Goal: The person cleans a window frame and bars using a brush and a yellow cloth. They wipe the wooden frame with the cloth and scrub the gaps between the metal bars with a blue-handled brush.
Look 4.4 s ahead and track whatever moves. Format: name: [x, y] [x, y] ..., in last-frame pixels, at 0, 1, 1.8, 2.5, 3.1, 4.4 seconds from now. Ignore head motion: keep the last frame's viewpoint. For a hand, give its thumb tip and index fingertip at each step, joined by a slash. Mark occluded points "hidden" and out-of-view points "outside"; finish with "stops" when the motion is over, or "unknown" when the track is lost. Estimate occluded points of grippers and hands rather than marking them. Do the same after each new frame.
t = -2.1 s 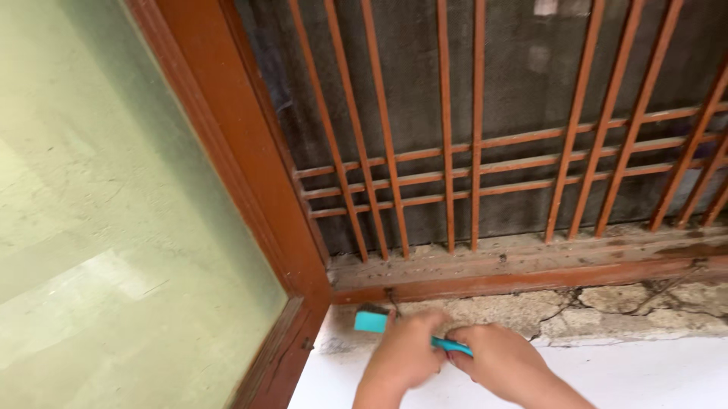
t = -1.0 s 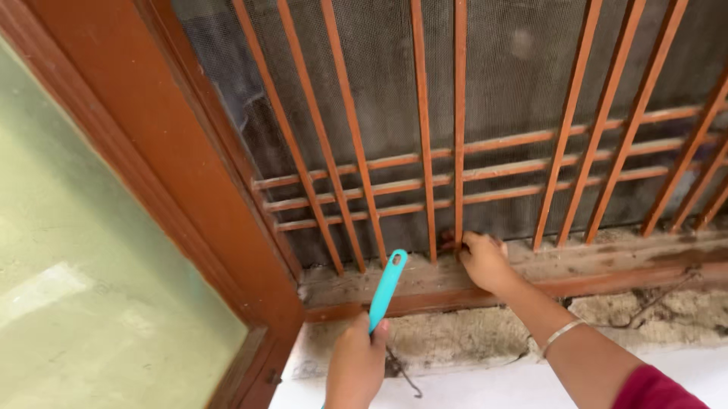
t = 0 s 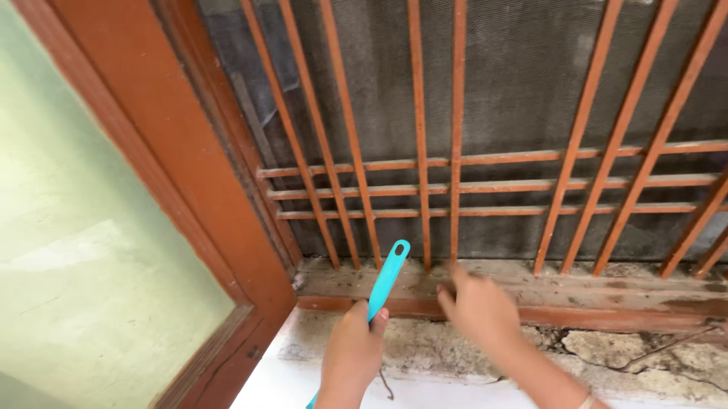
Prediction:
turquoise-handled cleaning brush: [364, 326] [365, 284] [336, 280] [352, 283] [337, 287] [297, 298]
left hand: [383, 308]/[377, 318] [379, 285]/[366, 289] [341, 286]/[334, 288] [357, 285]/[352, 284] [343, 287]/[337, 286] [305, 303]/[306, 297]
right hand: [444, 295]/[456, 279] [442, 286]/[444, 276] [448, 268]/[445, 261] [440, 279]/[440, 272] [413, 274]/[418, 264] [407, 259]/[401, 253]

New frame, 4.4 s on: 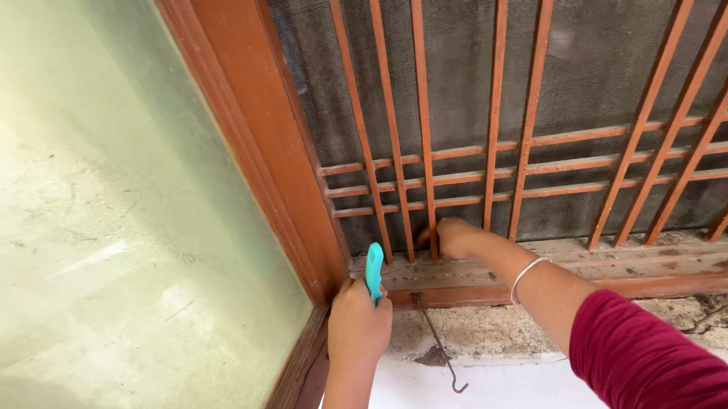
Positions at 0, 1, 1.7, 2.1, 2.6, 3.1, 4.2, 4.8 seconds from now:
turquoise-handled cleaning brush: [372, 295] [387, 285] [389, 278] [373, 288] [415, 290] [400, 316] [344, 307] [344, 310]
left hand: [382, 299]/[380, 294] [397, 295]/[395, 290] [399, 279]/[398, 279] [380, 290]/[380, 287] [411, 303]/[410, 298] [390, 332]/[394, 322] [350, 314]/[349, 300] [349, 314]/[348, 298]
right hand: [452, 247]/[443, 242] [451, 253]/[453, 256] [453, 263]/[446, 259] [446, 260]/[447, 257] [431, 288]/[423, 292] [381, 275]/[365, 266] [348, 279]/[349, 257] [376, 289]/[381, 274]

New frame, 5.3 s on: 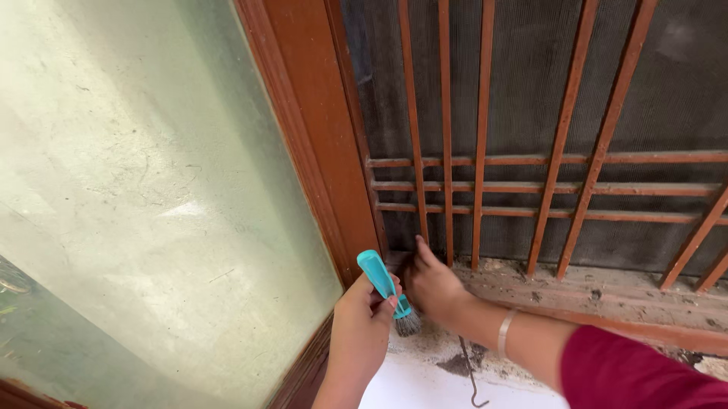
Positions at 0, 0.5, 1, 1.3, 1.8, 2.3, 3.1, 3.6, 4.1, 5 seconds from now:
turquoise-handled cleaning brush: [389, 292] [391, 289] [401, 290] [397, 290] [377, 289] [371, 303] [426, 282] [426, 287] [413, 286] [415, 252]
left hand: [393, 298]/[396, 282] [396, 294]/[397, 286] [406, 295]/[406, 281] [404, 297]/[405, 284] [385, 298]/[386, 279] [376, 312]/[381, 294] [431, 291]/[434, 276] [434, 291]/[435, 276] [422, 291]/[421, 272] [420, 255]/[419, 241]
right hand: [424, 299]/[420, 275] [456, 300]/[445, 292] [468, 220]/[439, 226] [425, 234]/[420, 246] [432, 228]/[426, 250] [472, 241]/[465, 253] [504, 272]/[498, 262] [437, 294]/[449, 289] [450, 281]/[452, 281] [453, 283]/[452, 270]

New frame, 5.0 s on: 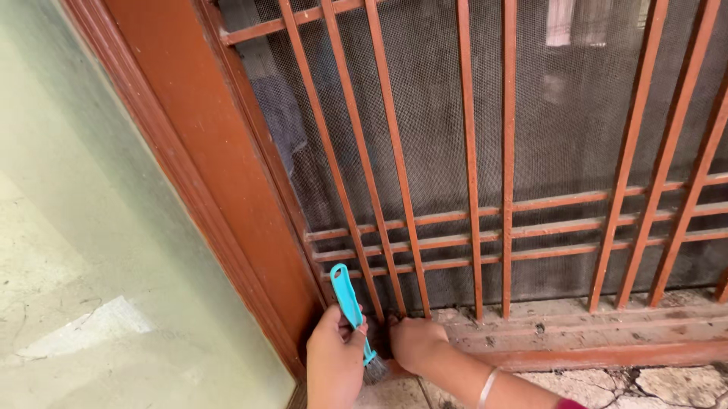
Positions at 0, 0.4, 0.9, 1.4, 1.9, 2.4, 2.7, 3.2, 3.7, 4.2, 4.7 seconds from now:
turquoise-handled cleaning brush: [356, 322] [363, 324] [367, 325] [374, 327] [471, 372] [457, 408] [433, 357] [531, 364] outside outside outside
left hand: [362, 324]/[359, 309] [370, 329]/[367, 315] [375, 330]/[375, 319] [383, 332]/[381, 311] [481, 394]/[490, 388] [392, 395]/[392, 387] [393, 391]/[391, 387] [384, 381]/[384, 380] [445, 344]/[451, 320] [457, 311]/[451, 299] [452, 308]/[455, 308]
right hand: [402, 344]/[400, 329] [428, 342]/[425, 328] [418, 357]/[415, 314] [439, 354]/[432, 348] [469, 346]/[453, 348] [441, 382]/[442, 379] [413, 370]/[428, 357] [507, 369]/[510, 365] outside/[538, 398] outside [575, 408]/outside

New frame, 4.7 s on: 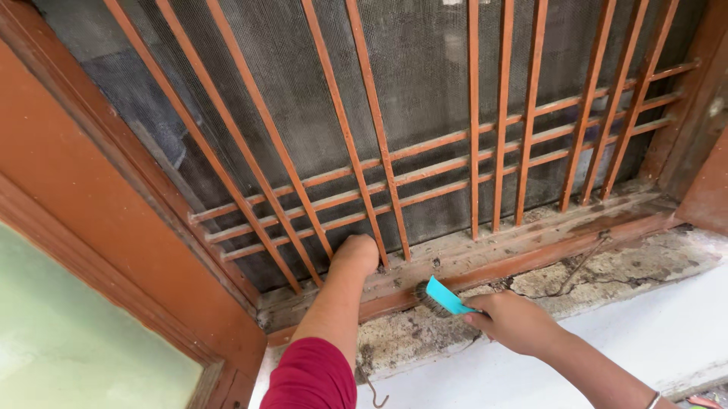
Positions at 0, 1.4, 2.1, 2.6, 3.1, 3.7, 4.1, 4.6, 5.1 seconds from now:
turquoise-handled cleaning brush: [495, 318] [481, 291] [490, 289] [493, 289] [507, 282] [495, 283] [433, 288] [432, 291] [374, 275]
left hand: [366, 259]/[370, 258] [360, 259]/[363, 260] [364, 262]/[371, 258] [365, 272]/[362, 236] [377, 267]/[371, 250] [373, 276]/[369, 280] [339, 306]/[333, 305] [290, 347]/[286, 342] [242, 380]/[244, 371]
right hand: [467, 318]/[475, 321] [456, 295]/[462, 295] [463, 297]/[462, 289] [466, 298]/[467, 292] [478, 288]/[479, 282] [470, 287]/[472, 285] [420, 277]/[426, 277] [391, 304]/[412, 301] [359, 291]/[360, 286]

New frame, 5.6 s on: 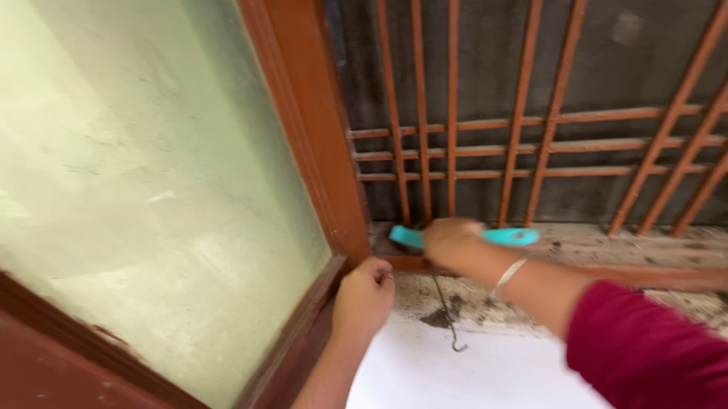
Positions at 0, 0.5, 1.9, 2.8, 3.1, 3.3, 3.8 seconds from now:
turquoise-handled cleaning brush: [462, 239] [476, 261] [539, 262] [443, 266] [422, 254] [449, 264] [511, 289]
left hand: [387, 273]/[386, 267] [420, 276]/[418, 271] [400, 275]/[399, 277] [395, 279]/[395, 280] [396, 280]/[398, 283] [397, 277]/[401, 279] [400, 274]/[400, 269]
right hand: [442, 254]/[449, 252] [455, 251]/[460, 255] [511, 247]/[509, 251] [420, 259]/[429, 270] [407, 253]/[411, 256] [430, 255]/[434, 257] [496, 283]/[509, 276]

